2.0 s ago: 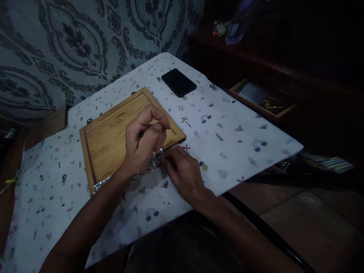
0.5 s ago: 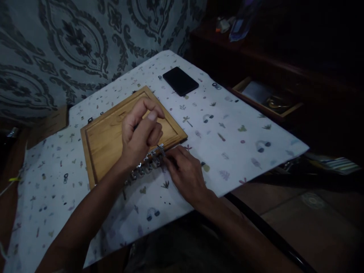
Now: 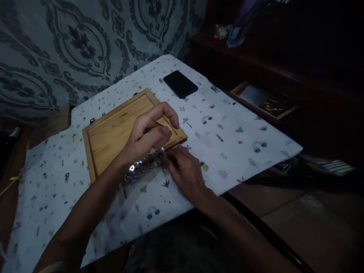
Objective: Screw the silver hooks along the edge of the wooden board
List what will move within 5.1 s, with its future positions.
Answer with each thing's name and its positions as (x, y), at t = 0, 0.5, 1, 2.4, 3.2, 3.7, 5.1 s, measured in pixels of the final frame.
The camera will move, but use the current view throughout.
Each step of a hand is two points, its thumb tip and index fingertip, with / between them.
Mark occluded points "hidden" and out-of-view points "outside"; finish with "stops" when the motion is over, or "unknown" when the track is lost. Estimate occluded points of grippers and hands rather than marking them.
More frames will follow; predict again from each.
yellow and black screwdriver: (150, 133) (134, 144) (90, 161) hidden (119, 234) (162, 155) (160, 134)
left hand: (174, 125)/(174, 127) (143, 122)/(137, 127) (91, 136)/(86, 147) outside (113, 243)/(100, 253) (193, 230)/(201, 229) (212, 236)/(204, 234)
right hand: (166, 157)/(164, 159) (166, 157)/(164, 159) (165, 157)/(164, 158) (113, 269)/(104, 246) (122, 236)/(123, 224) (148, 153)/(157, 135) (154, 130)/(160, 131)

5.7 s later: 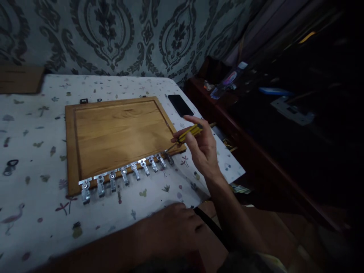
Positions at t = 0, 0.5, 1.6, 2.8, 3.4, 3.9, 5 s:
yellow and black screwdriver: (184, 137) (181, 138) (187, 140) (178, 141) (176, 141) (184, 139) (180, 144)
right hand: (186, 133)/(182, 119) (177, 139)/(177, 135) (180, 138)/(189, 139) (172, 139)/(180, 141) (167, 141)/(176, 140) (177, 137)/(187, 141) (170, 143)/(180, 144)

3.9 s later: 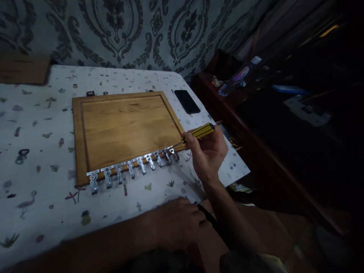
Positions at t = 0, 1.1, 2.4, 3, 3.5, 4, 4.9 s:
yellow and black screwdriver: (193, 136) (189, 140) (179, 136) (179, 136) (177, 135) (177, 137) (178, 138)
left hand: (200, 228)/(199, 227) (202, 227)/(201, 228) (200, 224)/(207, 223) (165, 199)/(169, 200) (169, 196)/(168, 196) (97, 140)/(101, 140) (97, 140)/(101, 140)
right hand: (186, 133)/(195, 137) (178, 139)/(188, 140) (169, 134)/(177, 134) (177, 131)/(179, 131) (178, 130)/(179, 126) (177, 134)/(178, 129) (183, 129)/(183, 128)

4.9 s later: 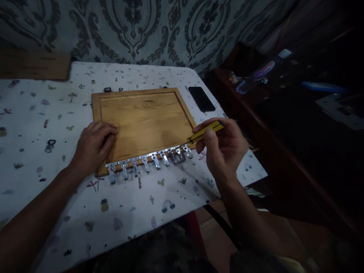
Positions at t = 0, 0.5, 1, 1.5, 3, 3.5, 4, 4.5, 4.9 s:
yellow and black screwdriver: (198, 136) (197, 138) (195, 140) (191, 139) (183, 139) (187, 142) (184, 145) (190, 144) (175, 145)
right hand: (205, 127)/(203, 125) (201, 131)/(199, 130) (190, 135)/(203, 132) (191, 137)/(190, 135) (175, 135)/(183, 137) (187, 137)/(190, 138) (178, 142)/(183, 141) (187, 139)/(192, 141) (173, 141)/(177, 143)

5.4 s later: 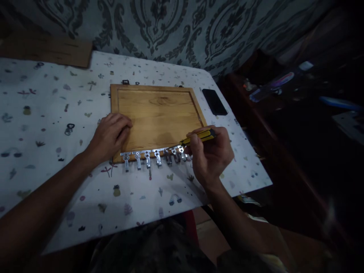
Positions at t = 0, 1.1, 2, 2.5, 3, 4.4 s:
yellow and black screwdriver: (192, 140) (195, 145) (195, 143) (193, 143) (194, 143) (180, 143)
right hand: (190, 136)/(195, 136) (195, 139)/(200, 142) (194, 139)/(197, 141) (189, 139)/(194, 139) (189, 140)/(194, 141) (169, 140)/(180, 141)

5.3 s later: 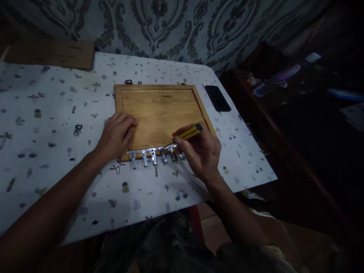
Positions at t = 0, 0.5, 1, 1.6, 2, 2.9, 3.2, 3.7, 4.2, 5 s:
yellow and black screwdriver: (183, 136) (182, 134) (176, 139) (180, 134) (184, 138) (182, 138) (183, 141) (184, 137) (184, 139) (191, 142)
right hand: (173, 137)/(175, 135) (174, 130)/(174, 134) (173, 128)/(172, 140) (212, 81)/(189, 136) (232, 70)/(205, 132) (225, 89)/(202, 140) (226, 100)/(197, 148) (209, 106)/(186, 141) (208, 101)/(200, 148) (225, 97)/(202, 150)

